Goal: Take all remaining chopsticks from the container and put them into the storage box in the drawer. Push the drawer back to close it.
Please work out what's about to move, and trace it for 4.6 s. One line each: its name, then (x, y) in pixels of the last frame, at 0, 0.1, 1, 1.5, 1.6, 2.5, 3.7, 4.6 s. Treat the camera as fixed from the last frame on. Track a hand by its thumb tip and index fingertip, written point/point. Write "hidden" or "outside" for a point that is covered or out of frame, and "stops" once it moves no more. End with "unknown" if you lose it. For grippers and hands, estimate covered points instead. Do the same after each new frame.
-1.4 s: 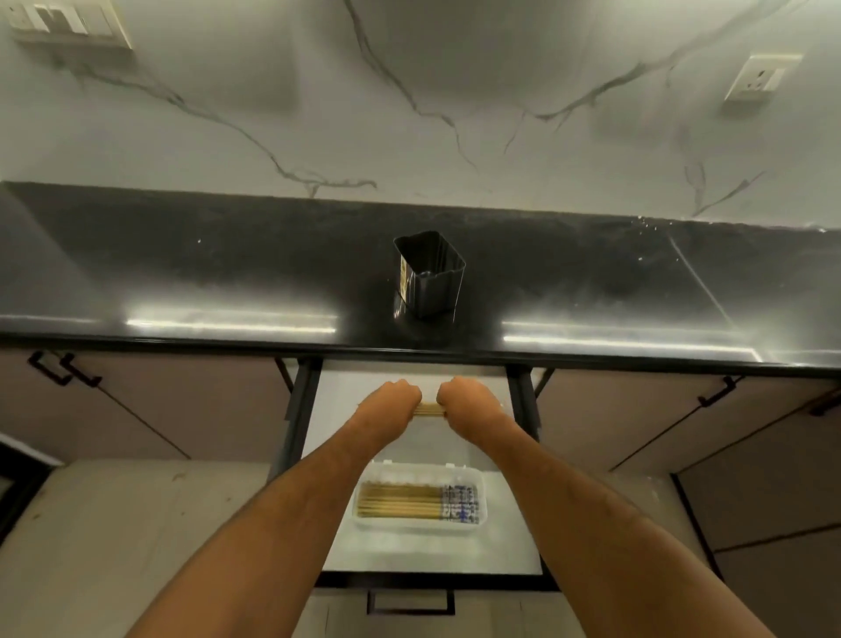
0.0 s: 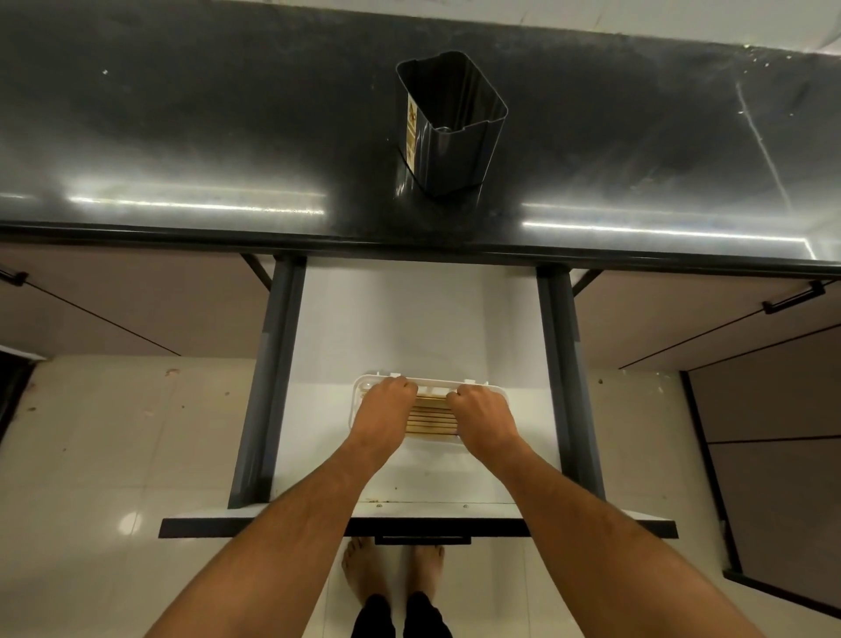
white plastic storage box: (430, 410) (430, 410) (432, 410) (430, 411) (431, 412) (426, 412) (428, 391) (428, 391)
kitchen drawer with black handle: (418, 395) (418, 395) (418, 395) (418, 395) (418, 395) (418, 395) (417, 484) (419, 381)
left hand: (404, 403)/(415, 387) (401, 404)/(412, 387) (351, 382)/(366, 387) (347, 386)/(363, 394) (348, 386)/(363, 395) (349, 393)/(364, 402) (387, 607)/(373, 556) (393, 541)/(416, 492)
right hand: (456, 421)/(453, 398) (456, 421)/(452, 400) (534, 384)/(505, 399) (523, 385)/(506, 403) (519, 384)/(503, 405) (508, 384)/(498, 404) (442, 603)/(464, 548) (445, 542)/(430, 510)

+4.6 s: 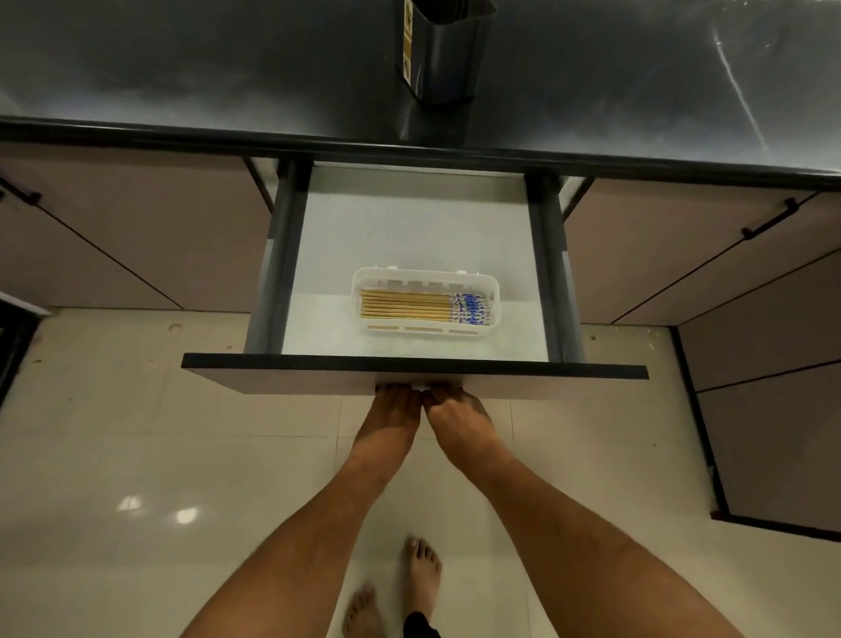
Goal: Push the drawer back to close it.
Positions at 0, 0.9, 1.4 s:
kitchen drawer with black handle: (417, 279) (419, 206) (414, 213)
left hand: (393, 425)/(414, 381) (407, 276)/(422, 242) (417, 229)/(420, 213)
right hand: (441, 423)/(427, 398) (435, 251)/(431, 255) (435, 225)/(431, 209)

